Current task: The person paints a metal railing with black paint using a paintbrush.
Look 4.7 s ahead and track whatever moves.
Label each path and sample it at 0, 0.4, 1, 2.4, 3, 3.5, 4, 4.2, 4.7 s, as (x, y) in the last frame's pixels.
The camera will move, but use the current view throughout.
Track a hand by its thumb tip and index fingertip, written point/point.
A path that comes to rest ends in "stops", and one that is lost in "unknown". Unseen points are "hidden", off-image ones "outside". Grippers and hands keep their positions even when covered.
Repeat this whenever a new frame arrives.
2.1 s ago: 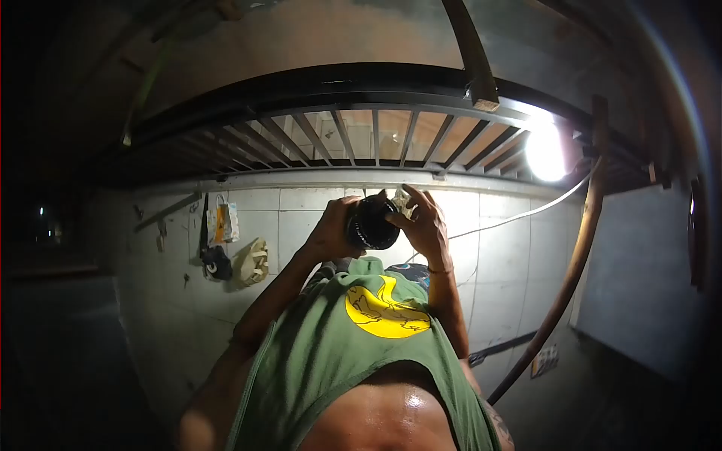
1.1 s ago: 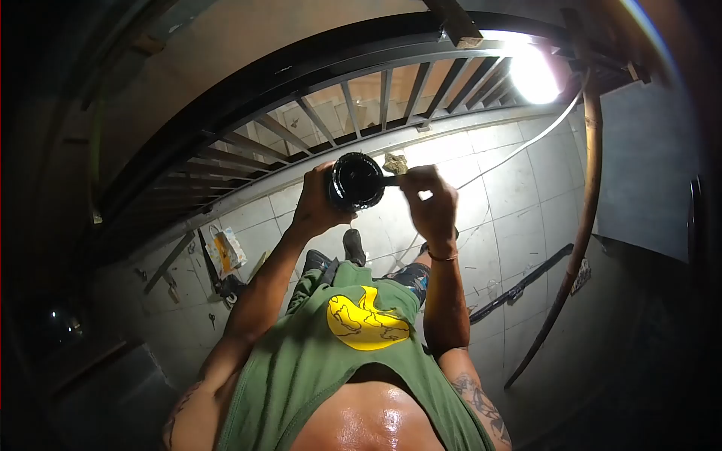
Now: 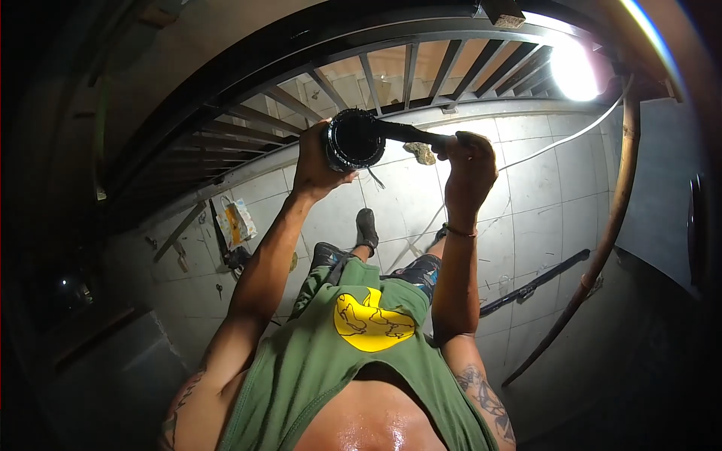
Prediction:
open can of black paint: (354, 141) (351, 138) (340, 149) (319, 207) (338, 204) (363, 191) (366, 198) (354, 205) (321, 218)
paint-covered paintbrush: (415, 135) (417, 126) (410, 49) (351, 78) (511, 76) (547, 96) (497, 85) (553, 92) (501, 65)
left hand: (359, 171)/(339, 125) (361, 168)/(342, 126) (353, 180)/(326, 137) (335, 237)/(303, 195) (354, 238)/(324, 190) (381, 220)/(351, 183) (385, 230)/(355, 197) (371, 233)/(343, 197) (336, 245)/(311, 206)
right hand: (444, 139)/(453, 133) (444, 131)/(454, 126) (428, 50)/(436, 56) (363, 85)/(367, 80) (505, 98)/(512, 97) (540, 115)/(544, 113) (498, 105)/(502, 101) (547, 108)/(551, 105) (515, 81)/(517, 69)

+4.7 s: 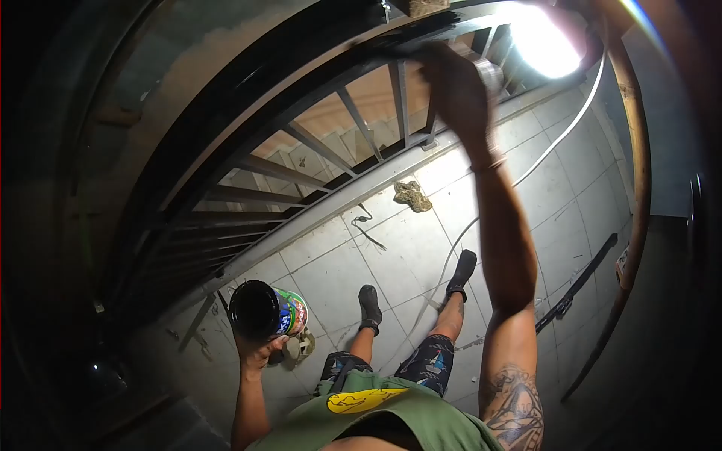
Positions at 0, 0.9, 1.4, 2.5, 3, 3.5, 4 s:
open can of black paint: (269, 312) (259, 323) (236, 341) (228, 350) (231, 347) (227, 343) (233, 340)
paint-covered paintbrush: (400, 53) (404, 62) (175, 230) (169, 233) (187, 206) (227, 207) (235, 217)
left hand: (289, 338)/(259, 300) (280, 356)/(246, 319) (260, 361)/(221, 333) (251, 369)/(216, 345) (255, 370)/(218, 343) (252, 366)/(227, 341) (252, 366)/(229, 336)
right hand: (432, 66)/(425, 47) (412, 78)/(409, 73) (202, 241)/(192, 231) (177, 229)/(181, 231) (199, 204)/(204, 208) (259, 217)/(248, 210) (257, 245)/(250, 235)

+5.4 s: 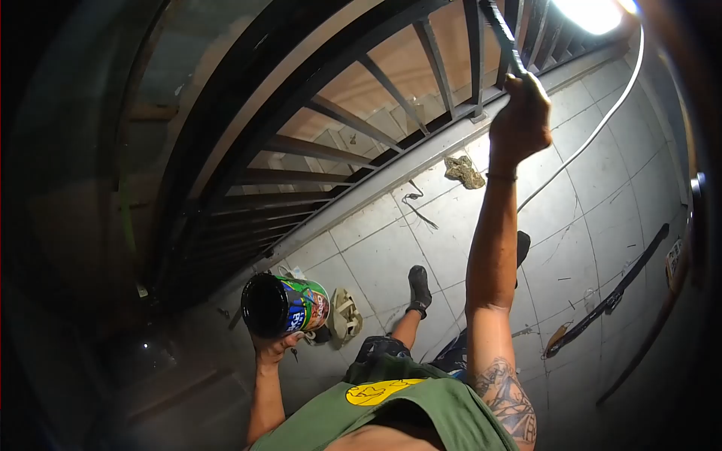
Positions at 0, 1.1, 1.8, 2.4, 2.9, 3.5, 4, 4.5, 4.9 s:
open can of black paint: (285, 306) (299, 314) (297, 316) (287, 312) (281, 307) (294, 304) (286, 302) (289, 293) (293, 290)
paint-covered paintbrush: (508, 47) (477, 42) (443, 89) (442, 89) (475, 75) (455, 83) (437, 94) (440, 68) (442, 119)
left hand: (299, 342)/(280, 301) (313, 362)/(276, 302) (313, 358)/(276, 307) (304, 358)/(265, 305) (301, 349)/(261, 301) (314, 348)/(278, 296) (306, 343)/(265, 288) (306, 334)/(272, 283) (309, 329)/(276, 282)
right hand: (512, 83)/(514, 73) (507, 87)/(515, 76) (463, 116)/(464, 110) (462, 125)/(465, 117) (502, 97)/(498, 92) (471, 78)/(475, 68) (456, 91)/(454, 93) (468, 75)/(462, 70) (447, 114)/(447, 113)

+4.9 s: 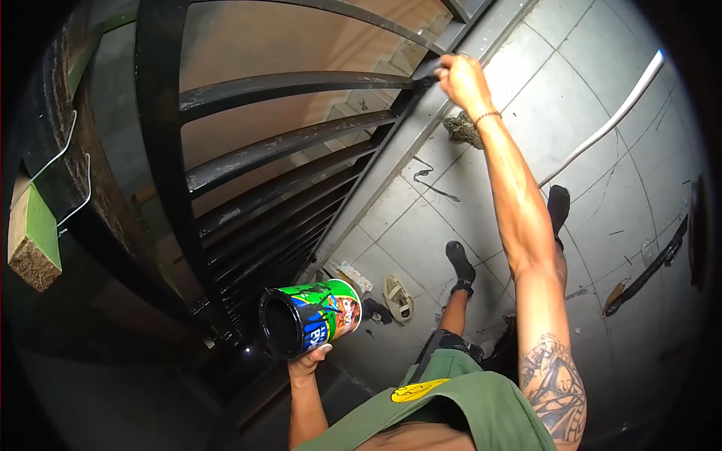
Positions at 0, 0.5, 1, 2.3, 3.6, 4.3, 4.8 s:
open can of black paint: (311, 317) (307, 318) (302, 317) (295, 312) stops
paint-covered paintbrush: (431, 78) (391, 75) (351, 78) (366, 63) (236, 90) (244, 83) (272, 79)
left hand: (328, 351)/(299, 312) (325, 350)/(291, 311) (321, 350)/(290, 310) (312, 344)/(281, 306) (308, 349)/(280, 310) stops
right hand: (433, 69)/(434, 67) (413, 62)/(410, 63) (388, 69)/(385, 67) (394, 47)/(390, 46) (274, 62)/(268, 71) (298, 51)/(296, 60) (283, 54)/(293, 50)

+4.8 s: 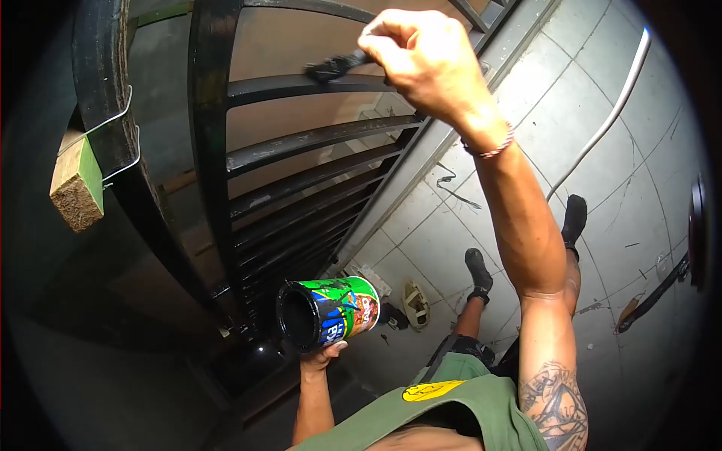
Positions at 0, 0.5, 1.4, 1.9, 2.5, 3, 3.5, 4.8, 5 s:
open can of black paint: (329, 312) (331, 312) (423, 259) (432, 226) (439, 213) (455, 227) (468, 238) (472, 247) (473, 248)
paint-covered paintbrush: (352, 61) (433, 96) (416, 90) (446, 116) (586, 219) (500, 121) (444, 117) (410, 131) (384, 142)
left hand: (343, 348)/(320, 306) (344, 345)/(322, 309) (445, 267)/(420, 248) (454, 237)/(425, 224) (462, 226)/(430, 213) (476, 238)/(445, 228) (490, 251)/(464, 238) (492, 263)/(465, 247) (494, 265)/(465, 249)
right hand: (368, 37)/(374, 37) (449, 94)/(452, 93) (419, 94)/(422, 84) (443, 121)/(447, 111) (605, 263)/(610, 226) (513, 119)/(507, 117) (462, 120)/(451, 123) (418, 126)/(411, 129) (400, 135)/(393, 144)

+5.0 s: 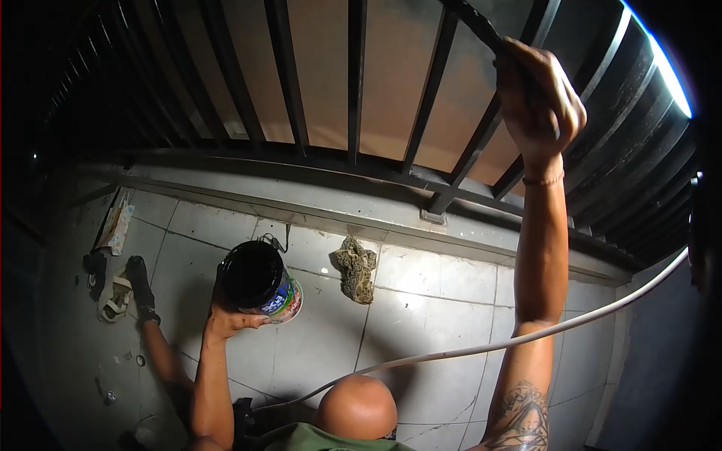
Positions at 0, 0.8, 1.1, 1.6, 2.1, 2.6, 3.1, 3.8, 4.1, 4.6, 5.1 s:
open can of black paint: (261, 283) (260, 293) (273, 284) (262, 231) (218, 207) (239, 212) (192, 244) (178, 255) (174, 258) (153, 272) (159, 265)
paint-covered paintbrush: (490, 36) (490, 51) (471, 73) (494, 119) (594, 371) (320, 178) hidden hidden outside outside outside
left hand: (266, 327)/(248, 274) (267, 334)/(252, 282) (278, 328)/(263, 262) (270, 297)/(254, 202) (224, 287)/(210, 173) (256, 296)/(196, 181) (216, 312)/(157, 225) (204, 314)/(148, 238) (201, 319)/(148, 245) (180, 331)/(133, 262) (189, 325)/(136, 257)
right hand: (492, 61)/(502, 45) (509, 60)/(508, 60) (489, 78)/(487, 69) (508, 141)/(514, 123) (602, 392)/(598, 383) (383, 232)/(379, 147) unknown

